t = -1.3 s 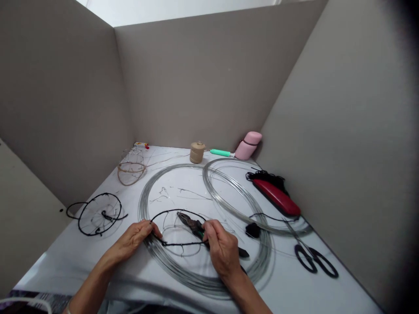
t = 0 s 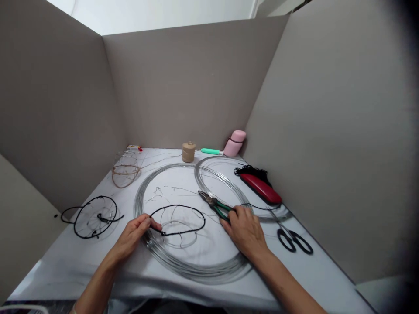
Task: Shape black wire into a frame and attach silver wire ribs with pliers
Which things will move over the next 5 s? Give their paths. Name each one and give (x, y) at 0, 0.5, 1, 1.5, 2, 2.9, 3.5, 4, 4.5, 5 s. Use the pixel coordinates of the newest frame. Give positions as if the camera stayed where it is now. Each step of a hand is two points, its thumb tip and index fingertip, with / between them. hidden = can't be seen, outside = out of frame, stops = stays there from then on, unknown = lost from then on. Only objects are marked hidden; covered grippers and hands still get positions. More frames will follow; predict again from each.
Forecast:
left hand: (152, 217)/(158, 228) (153, 217)/(158, 229) (157, 216)/(159, 229) (154, 217)/(157, 227) (155, 220)/(157, 230) (150, 220)/(153, 226) (150, 217)/(151, 222) (152, 214)/(155, 217) (149, 216)/(155, 225) (151, 220)/(151, 232)
right hand: (224, 217)/(230, 219) (178, 265)/(175, 244) (168, 269)/(173, 246) (189, 237)/(183, 233) (185, 229)/(178, 247) (212, 218)/(207, 220) (198, 214)/(196, 228) (198, 212)/(195, 226) (193, 206)/(197, 221) (195, 209)/(195, 219)

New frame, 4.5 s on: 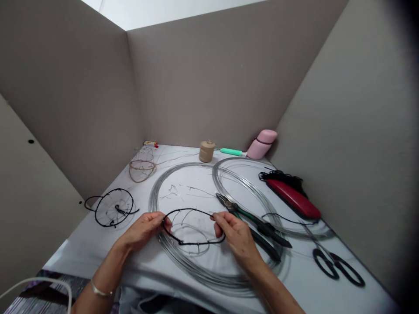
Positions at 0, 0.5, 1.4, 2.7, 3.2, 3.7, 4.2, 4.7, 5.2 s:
black wire frame with silver ribs: (194, 229) (193, 230) (181, 219) stops
left hand: (165, 216)/(171, 226) (167, 220)/(165, 232) (174, 224)/(169, 196) (166, 228)/(168, 197) (168, 227)/(167, 196) (170, 228)/(171, 197) (169, 227)/(170, 197) (165, 222)/(161, 191) (147, 198)/(147, 194)
right hand: (212, 211)/(217, 228) (214, 215)/(214, 225) (204, 208)/(202, 220) (183, 215)/(181, 214) (188, 217)/(184, 218) (191, 221)/(187, 221) (192, 206)/(187, 211) (199, 202)/(193, 204) (214, 233)/(211, 234)

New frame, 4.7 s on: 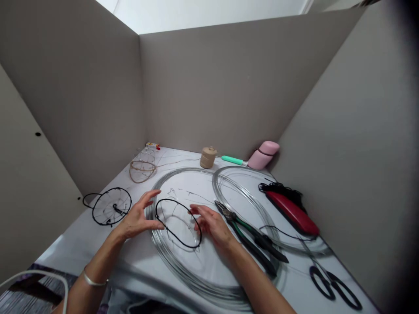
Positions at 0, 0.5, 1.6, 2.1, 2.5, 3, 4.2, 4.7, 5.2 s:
black wire frame with silver ribs: (179, 224) (178, 226) (179, 217) (178, 220) (180, 222) (176, 223) (188, 231) (186, 248) (182, 264)
left hand: (163, 225)/(161, 193) (146, 199)/(146, 195) (186, 244)/(192, 235) (155, 219)/(158, 205) (170, 246)/(181, 237) (173, 194)/(171, 198) (184, 195)/(186, 195) (173, 202)/(185, 197) (184, 219)/(178, 221)
right hand: (198, 207)/(191, 208) (211, 240)/(207, 241) (193, 246)/(187, 247) (189, 254)/(184, 251) (189, 260)/(181, 256) (206, 255)/(200, 248) (191, 207)/(183, 206) (193, 208)/(193, 223) (192, 220)/(199, 236)

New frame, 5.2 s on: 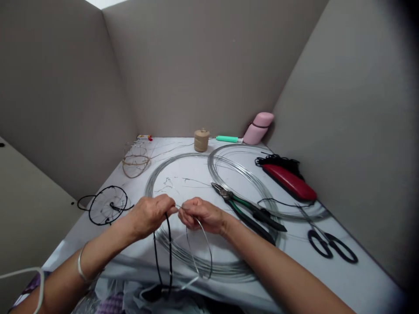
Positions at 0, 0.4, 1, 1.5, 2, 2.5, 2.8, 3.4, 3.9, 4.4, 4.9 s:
black wire frame with silver ribs: (179, 251) (176, 273) (175, 222) (181, 213) (187, 215) (191, 214) (189, 215) (190, 217) stops
left hand: (176, 207)/(172, 210) (175, 236)/(166, 238) (165, 188)/(168, 191) (165, 188)/(167, 194) (168, 188)/(175, 192) (166, 197)/(170, 192) (161, 209)/(163, 209) (178, 192)/(182, 192) (177, 195)/(182, 197) (177, 195)/(180, 197) (179, 197)/(181, 200)
right hand: (184, 207)/(194, 222) (183, 229)/(196, 244) (199, 192)/(192, 197) (206, 202)/(205, 206) (203, 225)/(207, 239) (216, 215)/(213, 224) (216, 215)/(213, 228) (215, 216)/(214, 229) (214, 217)/(213, 229) (216, 214)/(213, 228) (196, 200)/(193, 203)

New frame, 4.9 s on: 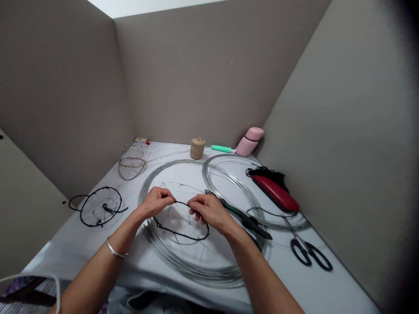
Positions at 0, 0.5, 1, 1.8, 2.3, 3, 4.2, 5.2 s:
black wire frame with silver ribs: (181, 223) (180, 224) (178, 226) (179, 222) (179, 221) (176, 223) (173, 224) (172, 214)
left hand: (174, 201)/(176, 204) (172, 201)/(172, 205) (169, 201)/(170, 206) (167, 199)/(169, 202) (168, 199)/(169, 202) (167, 202)/(167, 204) (126, 222)/(127, 212) (174, 224)/(183, 222)
right hand: (190, 204)/(187, 208) (184, 209)/(183, 207) (184, 208)/(184, 211) (191, 218)/(194, 221) (191, 218)/(190, 220) (193, 204)/(189, 211) (221, 229)/(216, 230) (200, 224)/(192, 230)

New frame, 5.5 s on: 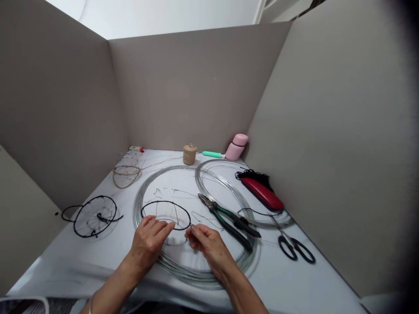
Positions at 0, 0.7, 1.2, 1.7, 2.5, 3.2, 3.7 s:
black wire frame with silver ribs: (167, 218) (166, 218) (165, 219) (167, 217) (177, 217) (184, 221) (183, 224)
left hand: (165, 226)/(175, 224) (167, 229)/(174, 224) (167, 228)/(173, 225) (168, 228)/(178, 228) (171, 227)/(175, 229) (172, 234)/(171, 233) (164, 235)/(165, 235)
right hand: (190, 224)/(187, 234) (189, 222)/(188, 236) (191, 225)/(185, 232) (182, 236)/(176, 234) (180, 228)/(177, 242) (208, 226)/(205, 227) (203, 213)/(198, 223)

